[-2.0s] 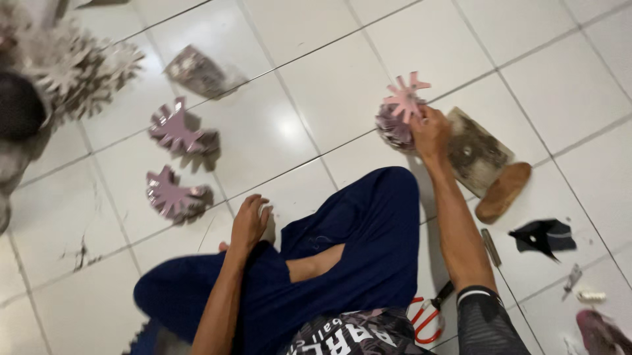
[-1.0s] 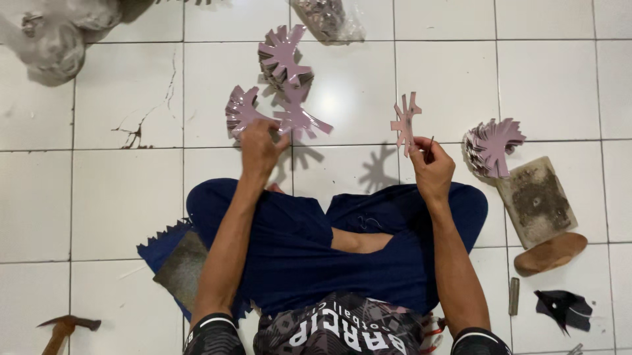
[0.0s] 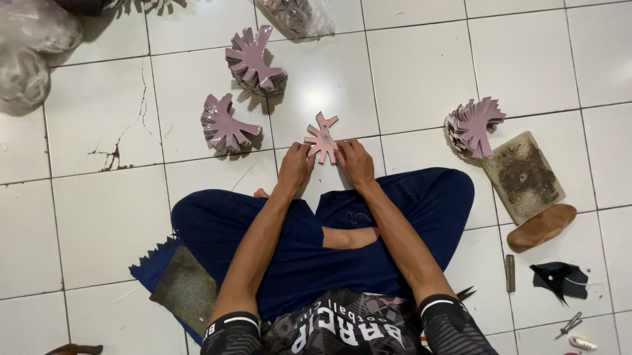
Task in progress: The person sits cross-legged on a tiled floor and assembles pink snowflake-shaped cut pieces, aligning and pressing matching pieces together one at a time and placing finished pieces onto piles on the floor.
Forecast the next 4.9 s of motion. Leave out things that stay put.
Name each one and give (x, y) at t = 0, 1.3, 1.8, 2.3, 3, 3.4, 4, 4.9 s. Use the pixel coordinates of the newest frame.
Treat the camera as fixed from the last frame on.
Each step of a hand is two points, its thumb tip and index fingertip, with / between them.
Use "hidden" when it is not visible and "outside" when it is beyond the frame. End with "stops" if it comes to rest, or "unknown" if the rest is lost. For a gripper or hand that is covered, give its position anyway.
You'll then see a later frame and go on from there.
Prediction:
thin marking pen: hidden hidden hidden hidden hidden (367, 152) (345, 140) (327, 123)
left hand: (313, 157)/(310, 148) (316, 161)/(316, 153) (315, 159)/(315, 153) (316, 159)/(315, 153) (317, 162)/(321, 152) (318, 166)/(322, 153) (324, 162)/(326, 145) (320, 157)/(323, 138)
right hand: (336, 152)/(338, 144) (340, 159)/(343, 153) (340, 158)/(342, 151) (344, 162)/(347, 155) (345, 162)/(347, 156) (357, 157)/(359, 151) (353, 129)/(348, 130) (333, 117)/(330, 118)

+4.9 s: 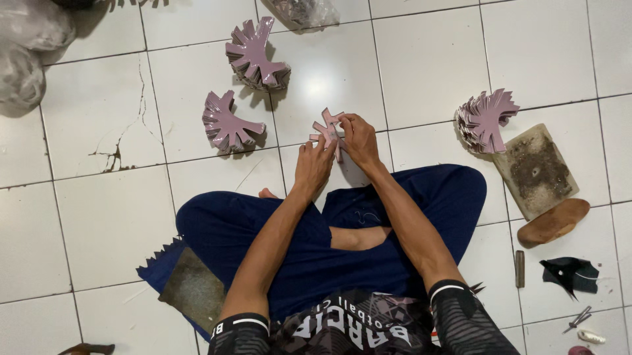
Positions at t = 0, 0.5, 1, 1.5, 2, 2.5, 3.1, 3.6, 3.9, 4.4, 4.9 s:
light pink snowflake-shaped template: (329, 131) (331, 131) (385, 130) (514, 123) (525, 111) (354, 152) (376, 139) (354, 149) (336, 159) (335, 162) (338, 158)
glossy mauve snowflake-shaped piece: (229, 121) (229, 121) (229, 121) (229, 121) (229, 121) (229, 121) (271, 118) (333, 151) hidden hidden hidden
thin marking pen: (339, 124) hidden hidden hidden hidden hidden (399, 158) hidden hidden hidden hidden
left hand: (330, 159)/(334, 140) (331, 158)/(333, 140) (332, 153)/(327, 146) (358, 160)/(354, 156) (346, 168)/(343, 161) (227, 148)/(219, 146) (264, 154)/(255, 149) (325, 181)/(316, 166) (324, 176)/(318, 165) (325, 176)/(322, 171) (328, 172)/(325, 165)
right hand: (345, 119)/(341, 119) (349, 119)/(348, 119) (391, 149)/(403, 139) (515, 144)/(525, 139) (526, 137)/(533, 132) (367, 167)/(369, 161) (384, 161)/(386, 155) (367, 168)/(372, 161) (348, 173)/(351, 164) (350, 177)/(351, 168) (353, 174)/(357, 165)

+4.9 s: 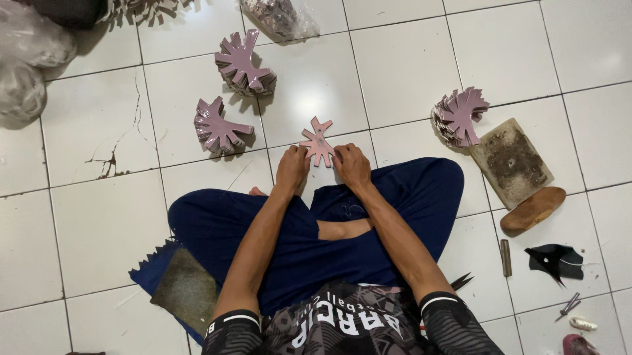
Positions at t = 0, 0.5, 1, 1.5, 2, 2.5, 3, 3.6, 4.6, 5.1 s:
light pink snowflake-shaped template: (318, 143) (318, 143) (318, 144) (319, 145) (319, 145) (319, 145) (318, 141) (314, 135) (310, 127) (320, 141)
left hand: (310, 157)/(307, 150) (308, 157)/(307, 151) (309, 158)/(308, 153) (310, 159)/(309, 154) (310, 158)/(310, 154) (312, 164)/(314, 155) (320, 167)/(318, 151) (315, 162)/(316, 144) (313, 155)/(314, 138) (317, 151)/(313, 141)
right hand: (333, 156)/(335, 149) (333, 158)/(335, 150) (334, 159)/(336, 152) (334, 160)/(336, 154) (335, 159)/(338, 153) (341, 161)/(344, 157) (339, 156)/(341, 152) (326, 132)/(324, 133) (318, 118)/(317, 117) (333, 157)/(338, 150)

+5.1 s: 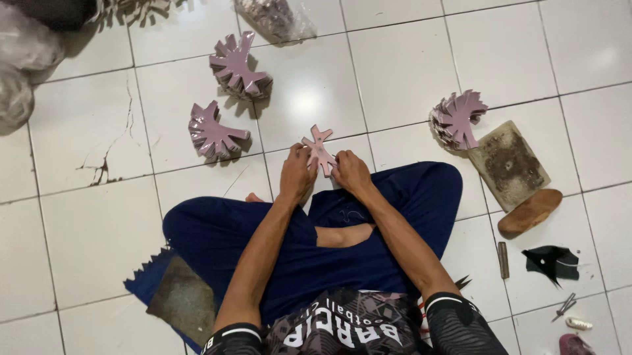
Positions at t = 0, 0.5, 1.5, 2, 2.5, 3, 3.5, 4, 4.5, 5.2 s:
light pink snowflake-shaped template: (319, 150) (488, 109) (402, 112) (315, 159) (320, 152) (356, 128) (326, 155) (320, 157) stops
glossy mauve snowflake-shaped piece: (213, 130) (213, 130) (213, 130) (213, 130) (216, 121) (319, 148) hidden hidden hidden hidden
left hand: (317, 161)/(312, 151) (332, 161)/(328, 158) (303, 160)/(299, 154) (218, 146)/(208, 140) (210, 144)/(200, 140) (312, 166)/(306, 159) (309, 171)/(307, 166) (309, 169)/(304, 161) (308, 173)/(305, 165) (309, 171)/(306, 167)
right hand: (333, 166)/(338, 158) (489, 136)/(501, 134) (413, 138)/(416, 132) (332, 176)/(334, 166) (335, 171)/(338, 162) (359, 153)/(363, 148) (340, 169)/(344, 161) (333, 172)/(335, 161) stops

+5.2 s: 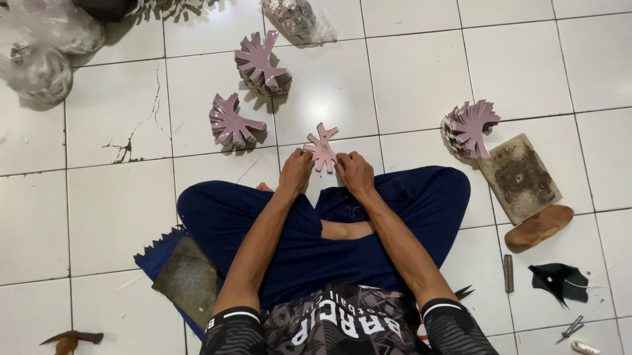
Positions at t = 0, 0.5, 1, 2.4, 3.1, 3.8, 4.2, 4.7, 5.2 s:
light pink snowflake-shaped template: (322, 148) (323, 148) (327, 144) (318, 131) (319, 129) (502, 109) (502, 116) (531, 106) (349, 129)
left hand: (314, 161)/(312, 156) (314, 160)/(312, 156) (317, 160)/(319, 150) (311, 158)/(318, 147) (308, 150)/(313, 139) (467, 125)/(472, 106) (478, 135)/(485, 115) (423, 140)/(421, 132) (243, 134)/(235, 128)
right hand: (336, 166)/(338, 156) (337, 164)/(340, 156) (339, 161)/(342, 155) (326, 131)/(326, 130) (326, 121)/(331, 115) (496, 132)/(507, 131) (505, 133)/(513, 129) (525, 123)/(533, 118) (360, 143)/(363, 137)

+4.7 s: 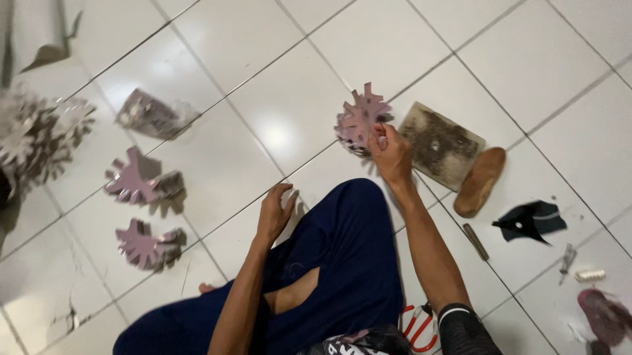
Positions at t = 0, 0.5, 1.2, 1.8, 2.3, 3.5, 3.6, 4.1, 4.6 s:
light pink snowflake-shaped template: (366, 114) (201, 244) (225, 219) (205, 247) (208, 244) (211, 245) (212, 245) stops
glossy mauve snowflake-shaped piece: (142, 245) (142, 245) (183, 226) hidden hidden hidden hidden hidden hidden
left hand: (295, 195)/(291, 186) (119, 292)/(109, 291) (140, 286)/(129, 287) (207, 266)/(200, 260) (210, 262)/(204, 259) (211, 267)/(211, 257) (212, 266)/(212, 259) (218, 264)/(216, 258) (217, 263)/(215, 248)
right hand: (371, 134)/(376, 125) (218, 252)/(221, 241) (236, 235)/(240, 226) (218, 253)/(218, 245) (225, 254)/(223, 244) (232, 253)/(231, 243) (237, 254)/(236, 241) (239, 255)/(239, 249) (217, 238)/(222, 236)

